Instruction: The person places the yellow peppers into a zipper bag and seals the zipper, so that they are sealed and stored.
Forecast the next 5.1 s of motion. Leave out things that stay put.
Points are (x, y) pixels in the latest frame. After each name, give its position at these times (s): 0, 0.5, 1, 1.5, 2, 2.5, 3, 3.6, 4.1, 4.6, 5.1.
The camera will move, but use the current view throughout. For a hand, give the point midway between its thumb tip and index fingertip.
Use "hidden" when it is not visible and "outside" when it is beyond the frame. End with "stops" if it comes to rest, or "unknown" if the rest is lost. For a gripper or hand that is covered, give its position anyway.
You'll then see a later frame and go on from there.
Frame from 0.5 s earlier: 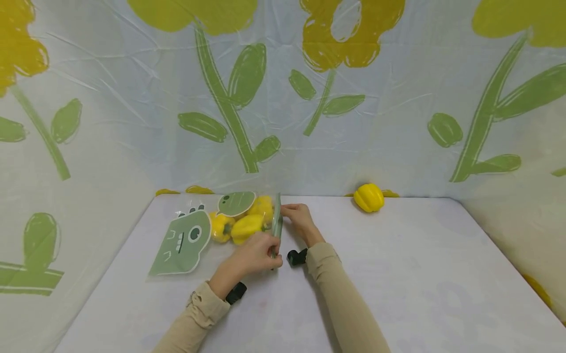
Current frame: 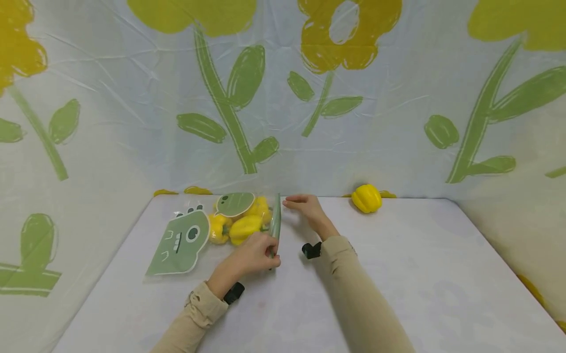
yellow bell pepper: (366, 198) (366, 198) (363, 201) (363, 202) (362, 193) (336, 179) (301, 204) (277, 223) (270, 223) (267, 225) (261, 227)
right hand: (288, 201) (363, 183) (369, 201) (367, 204) (366, 195) (338, 182) (303, 206) (277, 225) (275, 226) (279, 227) (276, 234)

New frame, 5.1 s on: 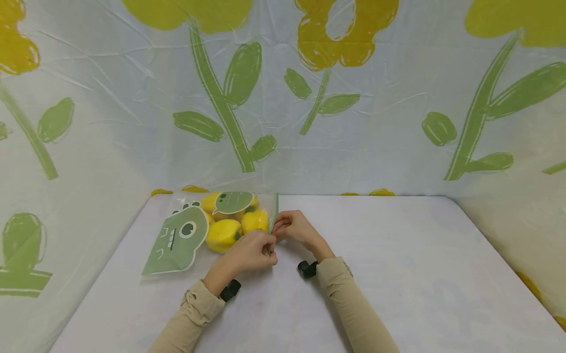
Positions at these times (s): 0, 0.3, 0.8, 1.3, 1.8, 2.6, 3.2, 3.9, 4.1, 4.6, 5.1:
left hand: (271, 257) (277, 257) (275, 253) (265, 264) (274, 258) (275, 264) (272, 263) (272, 265) (273, 264) (276, 264) (275, 270)
right hand: (274, 233) (276, 233) (284, 241) (274, 267) (279, 262) (279, 260) (275, 230) (280, 196) (281, 192) (283, 221) (282, 226)

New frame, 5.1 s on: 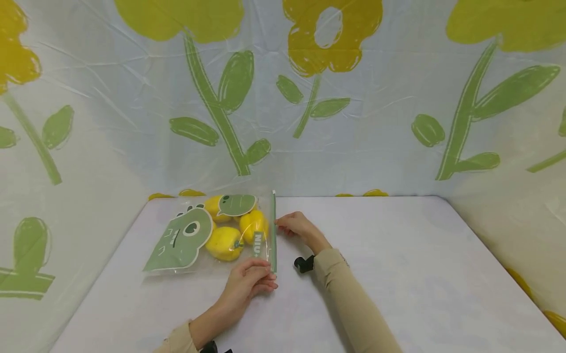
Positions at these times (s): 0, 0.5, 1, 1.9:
clear zipper bag with green dinosaur print: (215, 232) (215, 232) (216, 232) (273, 232)
yellow bell pepper: (254, 226) (254, 226) (254, 226) (308, 227)
left hand: (270, 270) (164, 224) (165, 241) (223, 242)
right hand: (277, 227) (275, 228) (275, 228) (328, 228)

